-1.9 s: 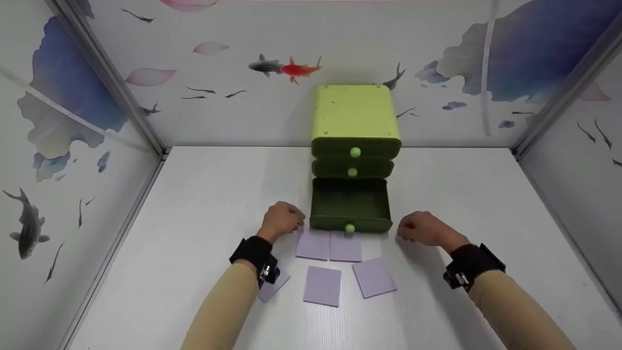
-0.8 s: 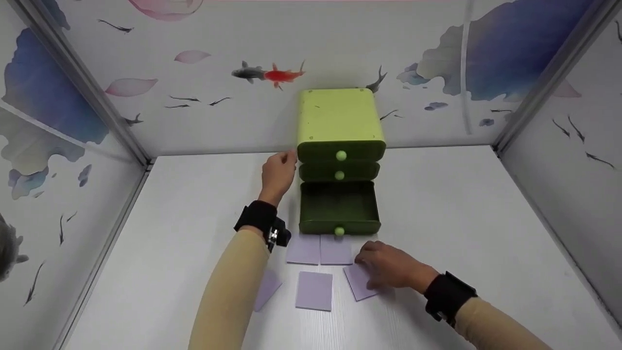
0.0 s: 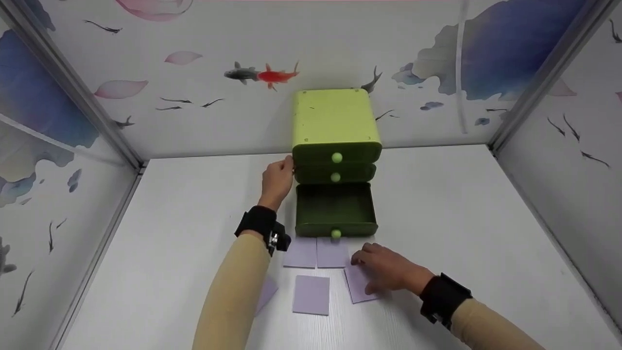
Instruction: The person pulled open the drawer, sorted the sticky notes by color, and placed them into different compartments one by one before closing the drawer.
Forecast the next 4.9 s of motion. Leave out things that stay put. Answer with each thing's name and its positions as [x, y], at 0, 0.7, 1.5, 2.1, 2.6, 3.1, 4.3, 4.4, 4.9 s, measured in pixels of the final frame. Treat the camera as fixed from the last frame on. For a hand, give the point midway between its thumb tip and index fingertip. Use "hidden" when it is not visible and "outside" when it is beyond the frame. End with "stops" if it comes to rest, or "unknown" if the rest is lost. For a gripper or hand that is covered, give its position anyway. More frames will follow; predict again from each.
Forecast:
purple sticky note pad: [363, 283] [367, 284] [367, 284] [367, 276] [366, 253] [361, 216] [351, 214] stops
left hand: [295, 168] [299, 147] [304, 142] [306, 145] stops
right hand: [363, 277] [366, 275] [365, 271] [367, 261] [366, 240] [363, 204] [355, 208] stops

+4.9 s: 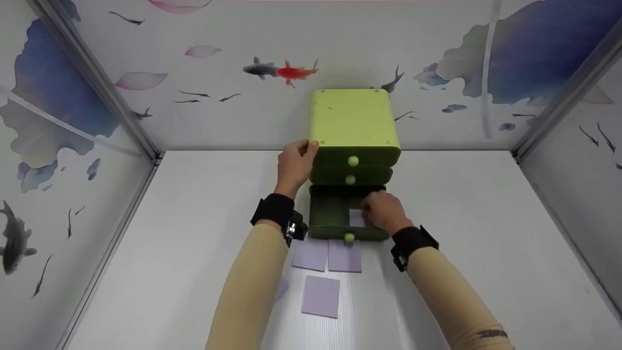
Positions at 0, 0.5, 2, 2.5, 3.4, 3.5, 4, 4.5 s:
purple sticky note pad: [344, 257] [344, 257] [344, 257] [343, 259] [346, 267] [347, 267] [351, 274] [353, 276]
right hand: [368, 213] [370, 213] [348, 265] [342, 265] [344, 267] [345, 267] [349, 272] [352, 271]

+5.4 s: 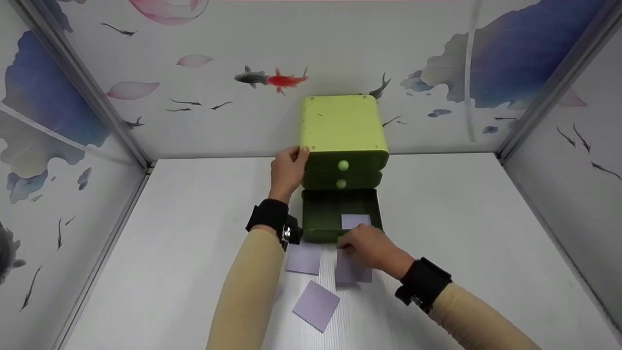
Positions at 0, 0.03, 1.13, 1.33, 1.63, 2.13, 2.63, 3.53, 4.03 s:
purple sticky note pad: [354, 265] [354, 264] [354, 211] [355, 215] [355, 218] stops
right hand: [348, 251] [349, 249] [355, 201] [354, 207] [352, 209] [357, 215] [355, 214] [350, 210] [339, 222]

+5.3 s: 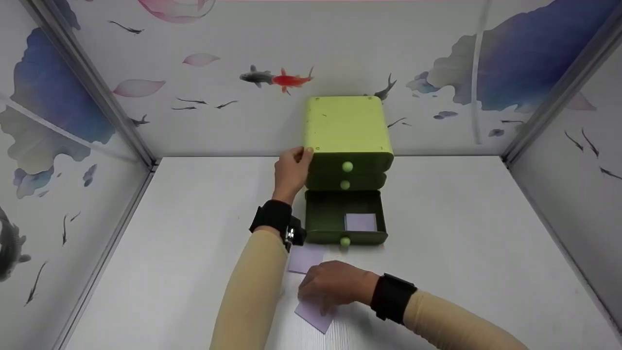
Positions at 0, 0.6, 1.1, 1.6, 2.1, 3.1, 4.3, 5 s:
purple sticky note pad: [318, 308] [318, 309] [319, 309] [320, 308] [322, 306] [329, 282] [353, 205] [358, 218]
right hand: [316, 305] [313, 306] [315, 303] [316, 301] [317, 295] [322, 268] [352, 195] [357, 209]

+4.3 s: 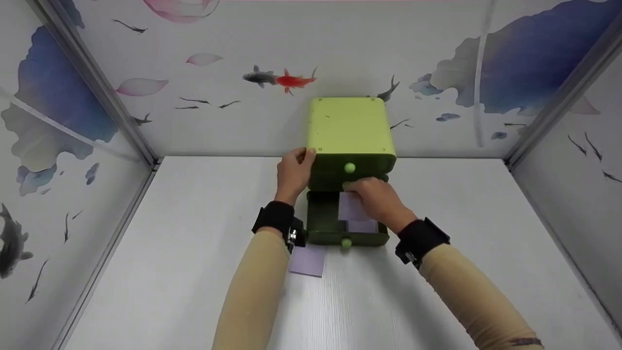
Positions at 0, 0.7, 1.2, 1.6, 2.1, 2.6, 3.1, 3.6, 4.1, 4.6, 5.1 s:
purple sticky note pad: [355, 206] [359, 219] [360, 222] stops
left hand: [318, 151] [317, 151] [318, 151] [318, 151] [318, 150] [317, 150] [319, 149] [306, 179] [304, 234] [306, 260] [309, 262]
right hand: [354, 196] [358, 211] [367, 218] [364, 218] [363, 217] [365, 204] [394, 191] [406, 177] [400, 160] [396, 161] [393, 161]

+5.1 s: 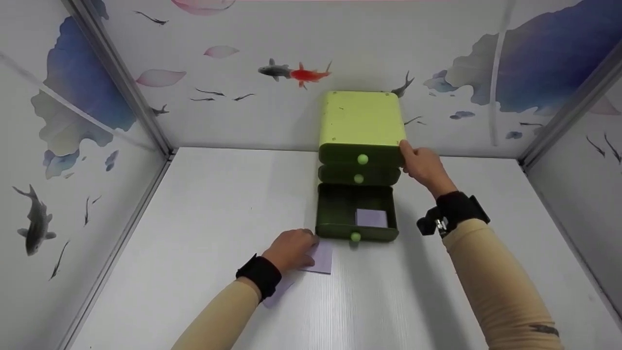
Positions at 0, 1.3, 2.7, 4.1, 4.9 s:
purple sticky note pad: [316, 257] [315, 268] [327, 237] [339, 212] [340, 215]
left hand: [318, 254] [327, 260] [338, 224] [348, 200] [346, 209]

